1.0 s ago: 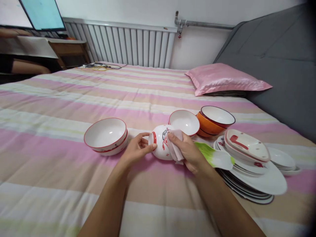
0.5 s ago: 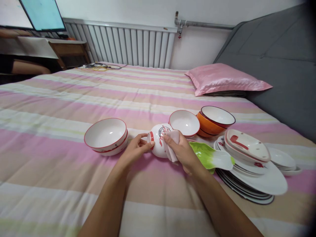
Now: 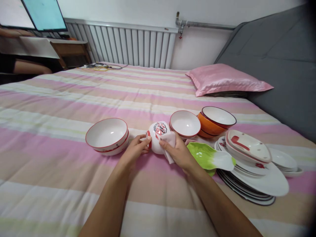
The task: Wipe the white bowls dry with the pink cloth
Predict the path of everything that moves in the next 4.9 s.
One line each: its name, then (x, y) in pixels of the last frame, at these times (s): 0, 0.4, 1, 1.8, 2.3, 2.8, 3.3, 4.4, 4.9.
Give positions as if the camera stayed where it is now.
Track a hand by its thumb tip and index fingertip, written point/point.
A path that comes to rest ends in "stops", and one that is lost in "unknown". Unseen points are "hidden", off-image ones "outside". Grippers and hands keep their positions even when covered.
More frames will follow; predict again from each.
left hand: (153, 136)/(150, 136) (152, 137)/(149, 131) (157, 144)/(150, 131) (156, 141)/(150, 133) (153, 137)/(148, 133) (151, 135)/(147, 133) (154, 145)/(148, 128) (156, 144)/(150, 132) (153, 138)/(147, 132)
right hand: (160, 140)/(163, 135) (159, 142)/(161, 136) (169, 133)/(168, 132) (173, 128)/(169, 133) (168, 133)/(164, 133) (163, 139)/(161, 135) (162, 141)/(163, 133) (168, 133)/(166, 131) (164, 136)/(164, 131)

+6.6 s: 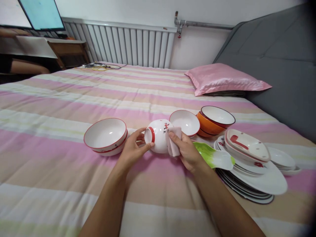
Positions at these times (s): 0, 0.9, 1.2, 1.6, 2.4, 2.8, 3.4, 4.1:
small white bowl with red foot and print: (159, 136) (156, 134) (155, 134) (154, 133) (159, 136) (158, 137) (157, 134) (154, 131)
pale pink cloth: (173, 142) (168, 144) (167, 144) (166, 145) (171, 142) (171, 142) (169, 142) (166, 144)
left hand: (155, 143)/(148, 130) (152, 138)/(145, 131) (151, 137)/(145, 131) (150, 136)/(143, 132) (152, 135)/(150, 136) (154, 139)/(147, 129) (154, 141)/(148, 128) (151, 137)/(143, 127)
right hand: (169, 132)/(166, 129) (162, 138)/(162, 131) (161, 140)/(161, 132) (159, 142)/(160, 134) (165, 134)/(163, 130) (166, 133)/(165, 128) (165, 134)/(164, 129) (160, 141)/(162, 132)

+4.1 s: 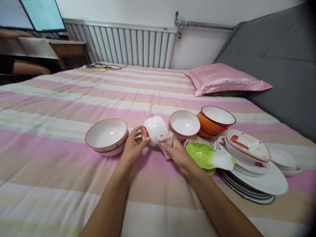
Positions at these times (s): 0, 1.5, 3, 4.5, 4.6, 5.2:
small white bowl with red foot and print: (154, 131) (157, 143) hidden (152, 148) (152, 146) (155, 144)
pale pink cloth: (166, 144) (186, 128) (150, 142) (154, 143) (153, 143) (158, 140)
left hand: (152, 137)/(144, 127) (164, 149)/(152, 148) unknown
right hand: (160, 141)/(162, 132) (184, 126)/(183, 120) (146, 159)/(141, 141) (150, 153)/(154, 130) (145, 161)/(148, 134) (149, 158)/(152, 131)

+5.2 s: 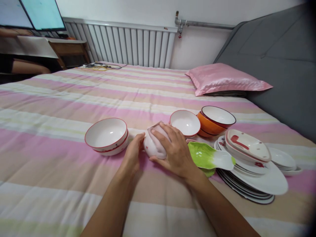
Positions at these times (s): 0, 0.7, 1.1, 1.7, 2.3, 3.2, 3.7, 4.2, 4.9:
pale pink cloth: (158, 140) (159, 142) (157, 141) (166, 137) (158, 143) (167, 135) (158, 140) (156, 140) (168, 134)
right hand: (149, 158)/(152, 131) (148, 161)/(153, 130) (149, 159)/(153, 130) (153, 150)/(161, 124) (146, 165)/(151, 131) (157, 145)/(164, 123) (148, 158)/(152, 131) (150, 154)/(149, 134) (165, 137)/(165, 123)

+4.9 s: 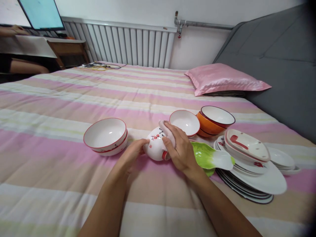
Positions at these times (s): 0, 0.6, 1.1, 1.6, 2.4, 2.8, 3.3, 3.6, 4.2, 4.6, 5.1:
small white bowl with red foot and print: (157, 144) (152, 147) (151, 147) (152, 148) (149, 147) (147, 145) (149, 141) stops
pale pink cloth: (167, 134) (155, 140) (153, 142) (160, 137) (158, 139) (149, 141) (148, 151) (145, 152) (158, 136) (160, 141) (158, 145)
left hand: (151, 140)/(156, 142) (148, 141)/(149, 143) (146, 141)/(145, 146) (147, 136)/(148, 141) (146, 134)/(146, 137) (143, 133)/(143, 134) (140, 132)/(145, 133) (140, 133)/(147, 136) (138, 131)/(143, 129) stops
right hand: (164, 137)/(164, 123) (148, 155)/(149, 132) (148, 156)/(148, 134) (158, 144)/(157, 128) (154, 149)/(155, 129) (147, 157)/(145, 136) (153, 161)/(145, 153) (153, 162)/(144, 157) (166, 144)/(159, 130) (167, 146)/(161, 143) (162, 149)/(153, 140)

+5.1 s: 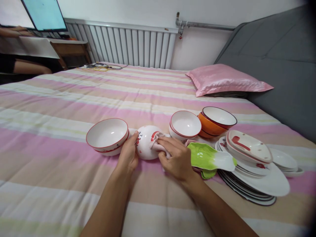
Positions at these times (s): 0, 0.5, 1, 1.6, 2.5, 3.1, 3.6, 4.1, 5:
small white bowl with red foot and print: (149, 142) (149, 142) (150, 142) (150, 142) (154, 143) (150, 141) (150, 140) (151, 141) (156, 142)
pale pink cloth: (160, 145) (159, 142) (161, 140) (163, 146) (164, 133) (152, 143) (153, 152) (151, 174) (158, 137)
left hand: (139, 131)/(143, 129) (140, 131)/(144, 129) (140, 132)/(144, 130) (139, 132)/(143, 130) (145, 132)/(151, 132) (145, 135)/(151, 133) (141, 133)/(148, 132) (139, 133)/(144, 130) (150, 138)/(155, 133)
right hand: (164, 149)/(155, 141) (166, 146)/(156, 135) (169, 147)/(160, 136) (167, 152)/(161, 151) (170, 141)/(164, 126) (154, 155)/(139, 150) (157, 165)/(146, 164) (159, 168)/(152, 171) (160, 148)/(149, 137)

